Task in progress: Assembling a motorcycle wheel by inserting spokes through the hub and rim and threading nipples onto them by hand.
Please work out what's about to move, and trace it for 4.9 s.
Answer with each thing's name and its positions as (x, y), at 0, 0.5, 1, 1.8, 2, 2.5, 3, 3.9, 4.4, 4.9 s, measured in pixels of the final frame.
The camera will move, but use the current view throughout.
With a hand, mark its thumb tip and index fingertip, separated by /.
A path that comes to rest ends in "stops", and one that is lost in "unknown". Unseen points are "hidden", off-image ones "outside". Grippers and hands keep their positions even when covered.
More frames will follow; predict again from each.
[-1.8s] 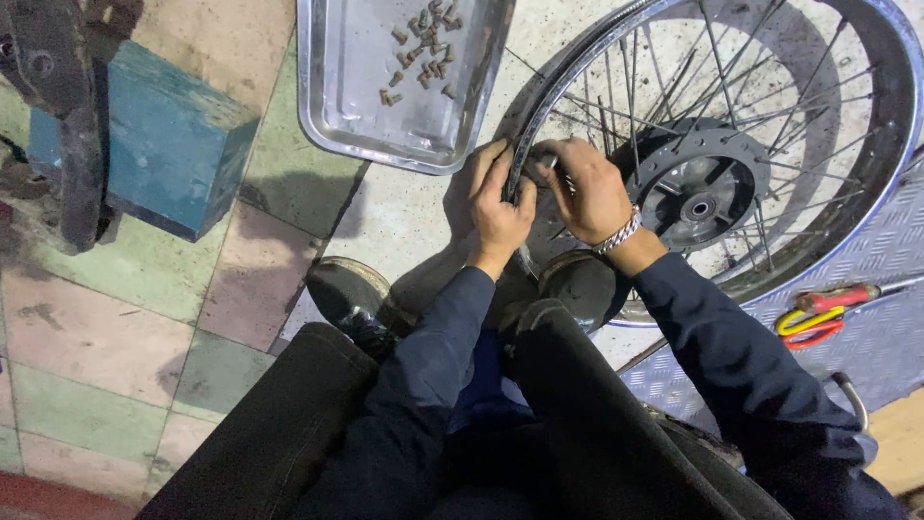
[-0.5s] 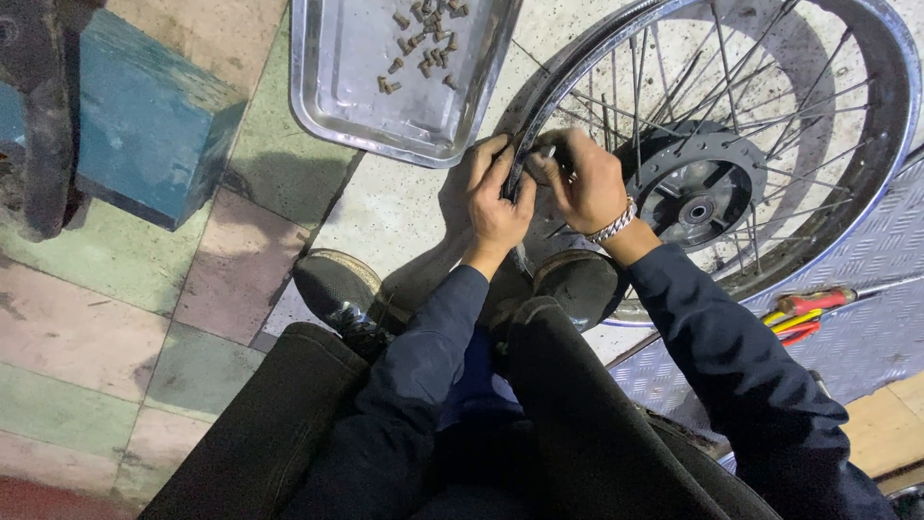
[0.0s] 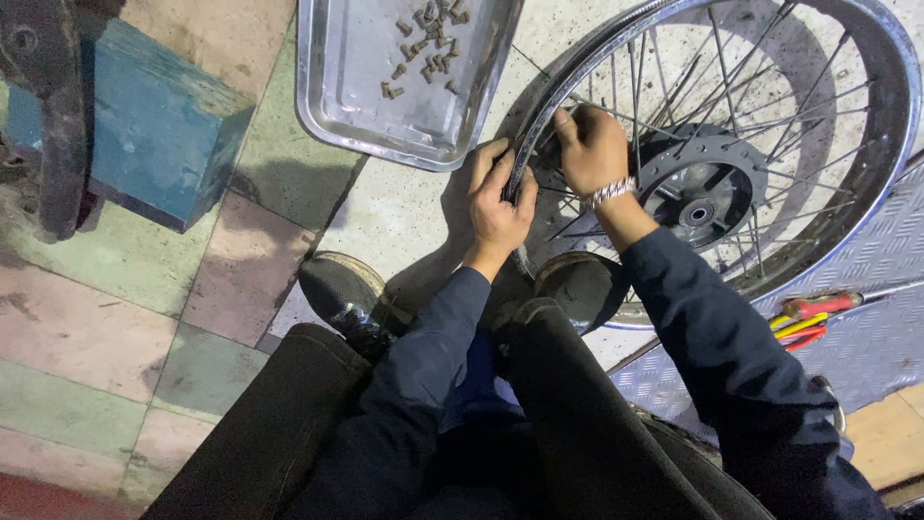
small metal spoke wrench: (551, 154) (549, 153) (549, 154) (549, 156) (553, 149) (562, 132) (566, 127) (553, 152) (574, 119) (542, 160)
right hand: (557, 111)/(567, 132) (543, 154)/(542, 140) (556, 115)/(564, 134) (541, 152)/(548, 151) (554, 113)/(555, 135) (549, 140)/(552, 126) (551, 133)/(558, 126) (541, 156)/(544, 144) (562, 122)/(572, 127) (539, 158)/(536, 143)

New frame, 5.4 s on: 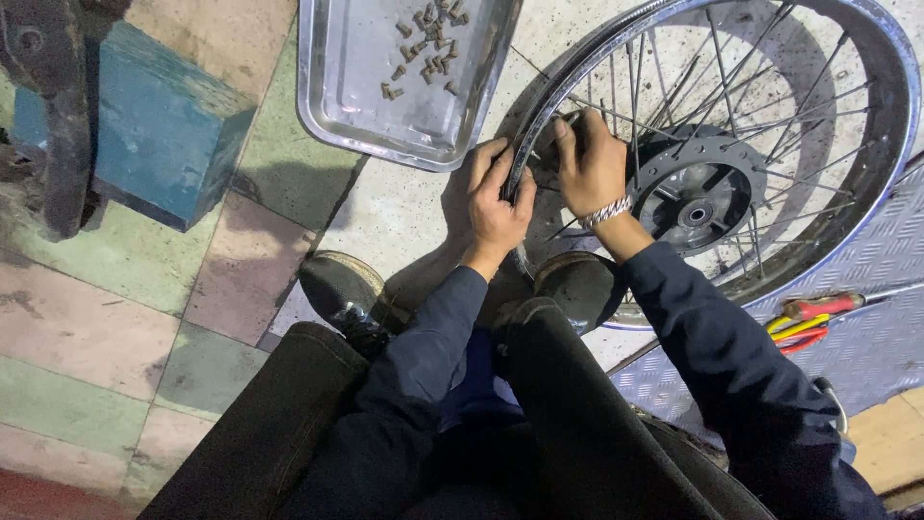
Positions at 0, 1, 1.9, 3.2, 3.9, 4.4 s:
small metal spoke wrench: (573, 118) hidden hidden (555, 159) (569, 120) (538, 172)
right hand: (562, 125)/(572, 130) (550, 142)/(554, 133) (561, 117)/(571, 137) (538, 158)/(548, 147) (557, 124)/(570, 132) (540, 165)/(536, 151)

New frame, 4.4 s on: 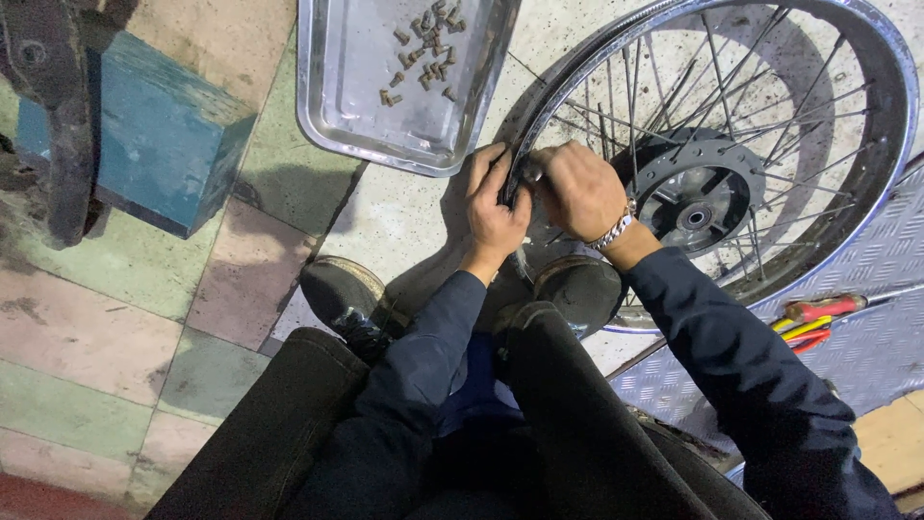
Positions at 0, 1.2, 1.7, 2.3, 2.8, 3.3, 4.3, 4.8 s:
small metal spoke wrench: (536, 175) (573, 132) (575, 135) (549, 142) (542, 162) (567, 138) (539, 157) (535, 150)
left hand: (524, 180)/(521, 151) (467, 306)/(425, 321) unknown
right hand: (538, 168)/(533, 154) (557, 128)/(568, 150) (560, 137)/(570, 152) (537, 152)/(551, 135) (542, 159)/(543, 152) (558, 143)/(567, 148) (538, 166)/(543, 166) (544, 176)/(545, 168)

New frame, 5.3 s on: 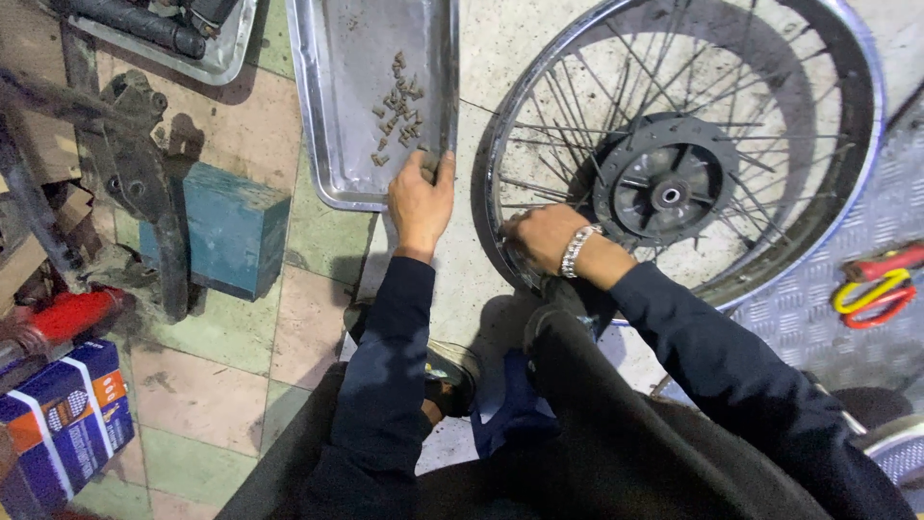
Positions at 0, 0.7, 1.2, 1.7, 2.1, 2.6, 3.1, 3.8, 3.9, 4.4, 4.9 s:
spoked motorcycle wheel: (681, 156) (541, 190) (531, 189) (542, 204) (560, 221) (644, 169) (661, 172) (668, 181) stops
small metal spoke wrench: (507, 237) (551, 199) (562, 195) (555, 228) (510, 250) (537, 184) (524, 172) (507, 176) (505, 177) (504, 184) (508, 196)
left hand: (446, 160)/(442, 173) (453, 244)/(439, 230) (456, 246)/(449, 247) (443, 243)/(442, 251) (449, 262)/(440, 256) (480, 214)/(466, 195) (495, 217)/(481, 194) (496, 195)/(485, 185) (502, 189)/(491, 189) (522, 209)/(501, 200) (512, 202)/(499, 208)
right hand: (526, 243)/(524, 242) (541, 205)/(539, 198) (551, 195)/(549, 194) (542, 228)/(543, 222) (504, 252)/(500, 240) (525, 187)/(524, 168) (514, 175)/(512, 164) (511, 180)/(508, 147) (520, 185)/(509, 154) (520, 189)/(505, 160) (531, 195)/(521, 172)

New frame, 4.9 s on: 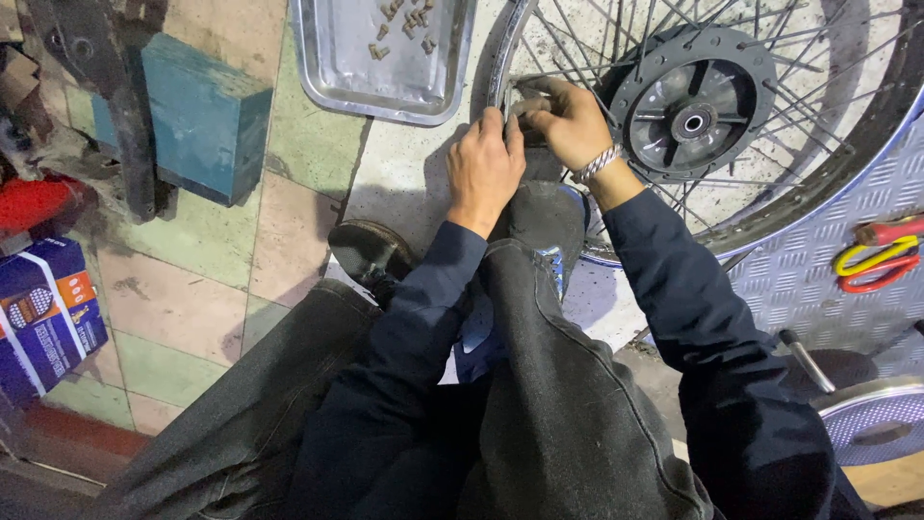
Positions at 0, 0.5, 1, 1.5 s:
right hand: (537, 117)/(528, 88) (527, 106)/(515, 85) (524, 109)/(524, 86) (526, 88)/(524, 89)

